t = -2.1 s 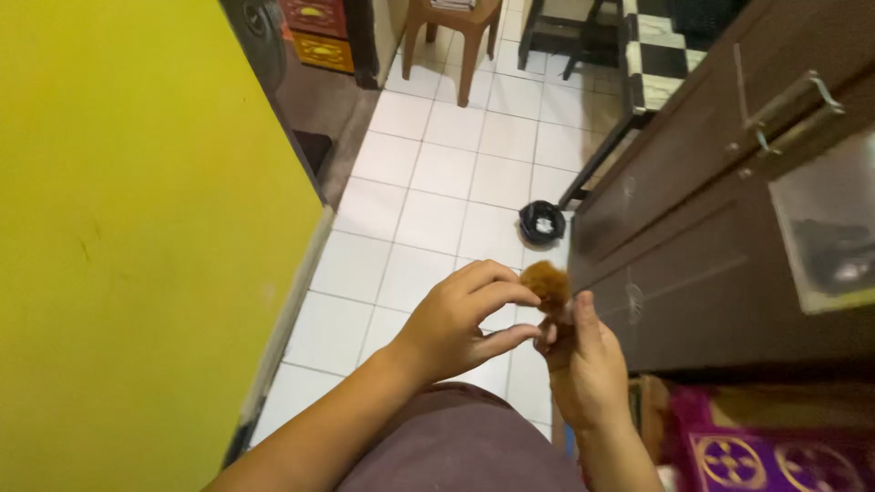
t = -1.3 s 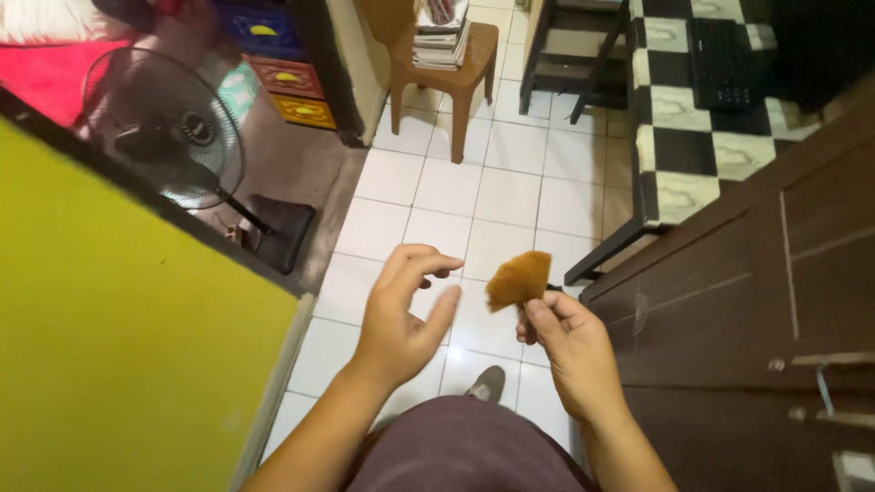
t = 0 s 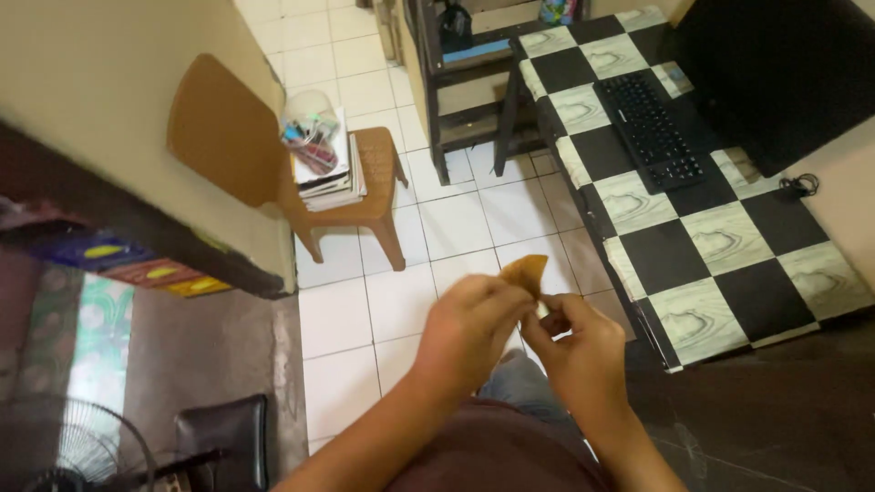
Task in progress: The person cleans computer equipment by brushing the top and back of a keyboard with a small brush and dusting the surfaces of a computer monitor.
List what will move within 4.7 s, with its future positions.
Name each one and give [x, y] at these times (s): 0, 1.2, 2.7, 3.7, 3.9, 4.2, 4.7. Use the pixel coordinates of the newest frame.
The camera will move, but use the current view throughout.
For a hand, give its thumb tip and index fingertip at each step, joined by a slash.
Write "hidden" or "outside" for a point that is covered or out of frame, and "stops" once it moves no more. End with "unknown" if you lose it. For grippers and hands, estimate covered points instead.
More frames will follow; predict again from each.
small brush with golden-brown bristles: [529, 284] outside outside outside outside outside outside
left hand: [527, 313]/[530, 295] [759, 298]/[763, 268] [705, 147]/[743, 97] [702, 160]/[749, 123] [707, 162]/[754, 124] stops
right hand: [526, 318]/[541, 305] outside outside outside outside outside outside

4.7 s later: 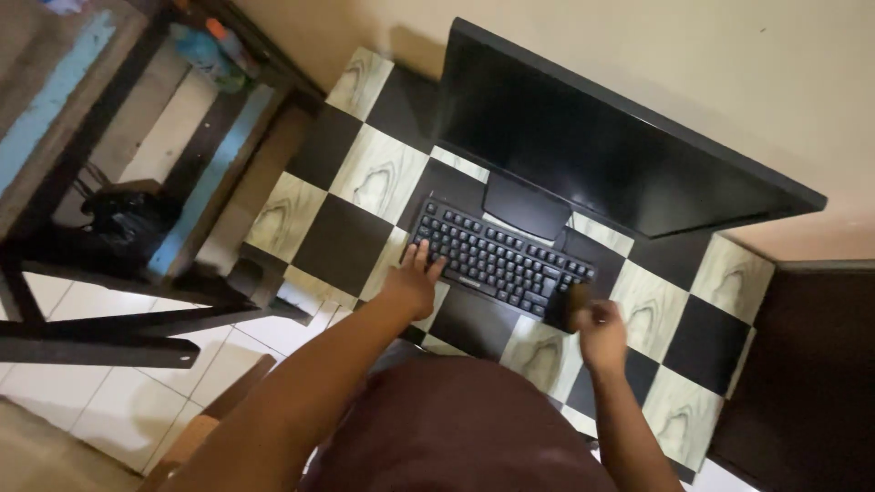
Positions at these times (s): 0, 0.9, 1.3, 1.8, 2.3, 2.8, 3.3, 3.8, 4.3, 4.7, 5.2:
small brush with golden-brown bristles: [584, 307] [569, 312] [596, 281] [563, 312] [582, 295] [578, 303] [576, 317] [587, 305] [611, 294] [587, 312] [591, 308]
left hand: [424, 296]/[439, 255] [424, 303]/[444, 262] [429, 302]/[447, 262] [432, 303]/[447, 264] [429, 304]/[446, 264] [431, 303]/[446, 263] [433, 306]/[448, 263] stops
right hand: [570, 317]/[578, 308] [573, 313]/[573, 313] [603, 292]/[605, 285] [573, 329]/[572, 314] [592, 301]/[588, 301] [595, 305]/[583, 325] [586, 314]/[586, 308] [585, 314]/[588, 310] [607, 292]/[609, 295] [588, 314]/[589, 313] [612, 314]/[600, 319]

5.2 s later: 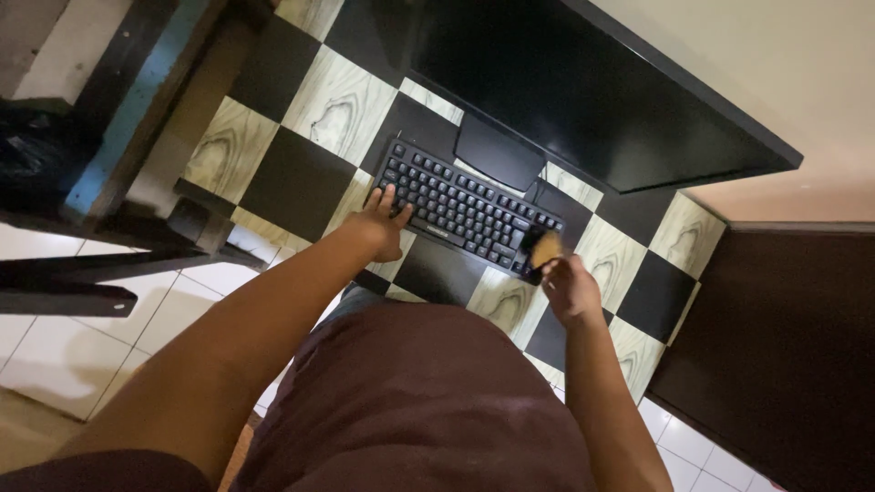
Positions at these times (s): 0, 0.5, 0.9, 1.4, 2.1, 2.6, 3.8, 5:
small brush with golden-brown bristles: [548, 253] [532, 262] [543, 259] [536, 239] [549, 230] [540, 236] [517, 237] [487, 222]
right hand: [567, 259]/[556, 264] [557, 259]/[546, 268] [562, 249]/[557, 254] [545, 228]/[547, 235] [556, 243]/[562, 232] [535, 248]/[541, 238] [518, 236]/[519, 232] [491, 227]/[492, 222]

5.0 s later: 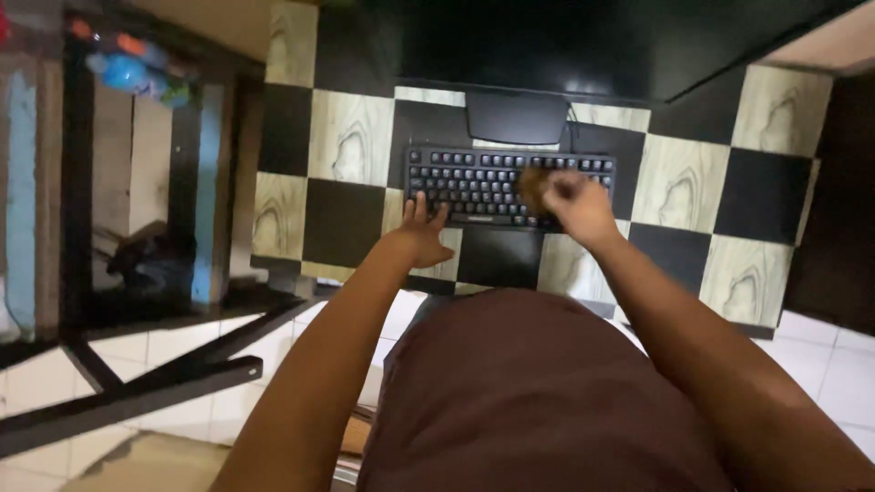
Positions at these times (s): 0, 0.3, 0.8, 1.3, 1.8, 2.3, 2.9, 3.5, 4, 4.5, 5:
small brush with golden-brown bristles: [540, 190] [545, 197] [535, 216] [577, 196] [554, 221] [512, 235] [632, 193] [626, 193] [622, 236] [621, 207] [652, 162]
right hand: [545, 194]/[546, 187] [554, 198]/[557, 188] [544, 232]/[540, 220] [568, 213]/[570, 209] [560, 230]/[559, 223] [527, 235]/[528, 224] [641, 207]/[643, 198] [641, 200]/[643, 192] [640, 252]/[632, 234] [631, 225]/[633, 214] [655, 171]/[657, 164]

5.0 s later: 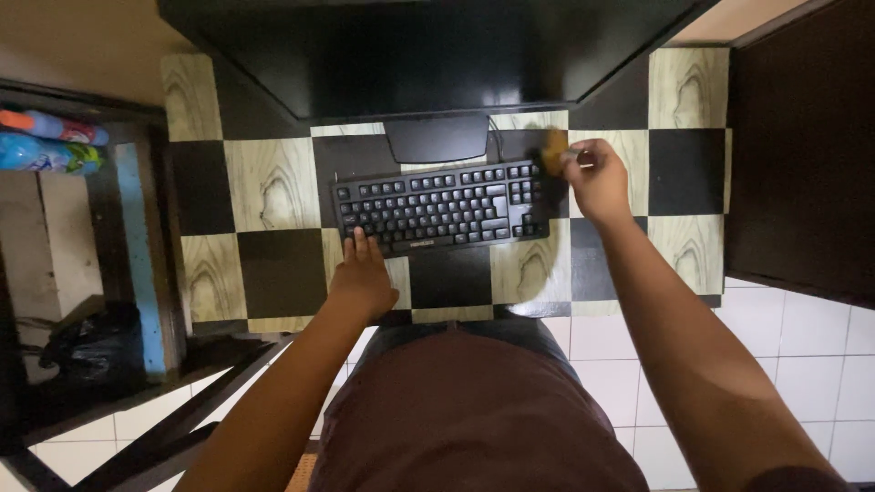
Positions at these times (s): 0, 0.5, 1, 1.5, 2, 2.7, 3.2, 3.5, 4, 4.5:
small brush with golden-brown bristles: [561, 154] [539, 208] [529, 184] [554, 159] [506, 170] [534, 173] [514, 181] [513, 212] [534, 189] [538, 176]
right hand: [564, 163]/[566, 155] [543, 212]/[542, 198] [541, 188]/[542, 181] [561, 166]/[563, 158] [527, 170]/[530, 164] [538, 179]/[546, 172] [518, 186]/[530, 175] [526, 206]/[528, 196] [544, 172]/[555, 185] [543, 185]/[548, 177]

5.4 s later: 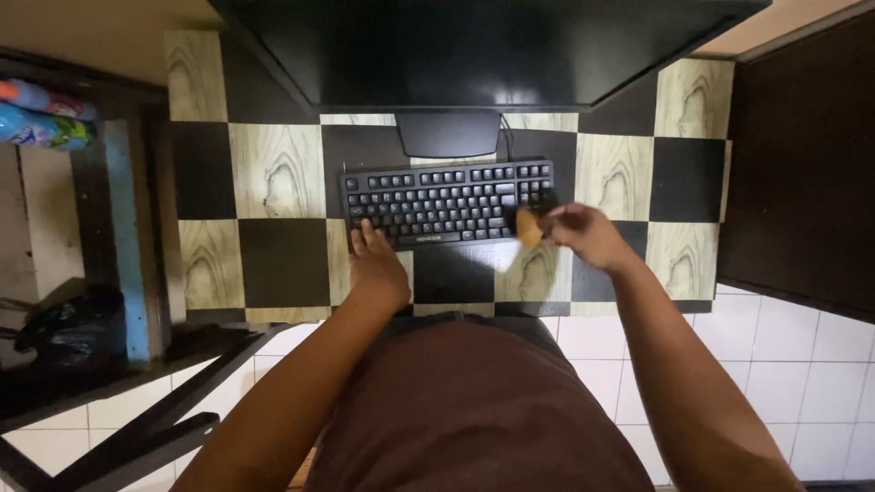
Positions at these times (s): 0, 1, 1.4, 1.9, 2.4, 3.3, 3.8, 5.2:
small brush with golden-brown bristles: [533, 227] [532, 262] [529, 265] [529, 260] [531, 260] [556, 218] [578, 228] [564, 222]
right hand: [556, 224]/[554, 215] [541, 269]/[552, 251] [525, 263]/[535, 225] [531, 260]/[537, 224] [536, 272]/[538, 230] [557, 224]/[567, 211] [582, 222]/[583, 218] [554, 236]/[563, 221]

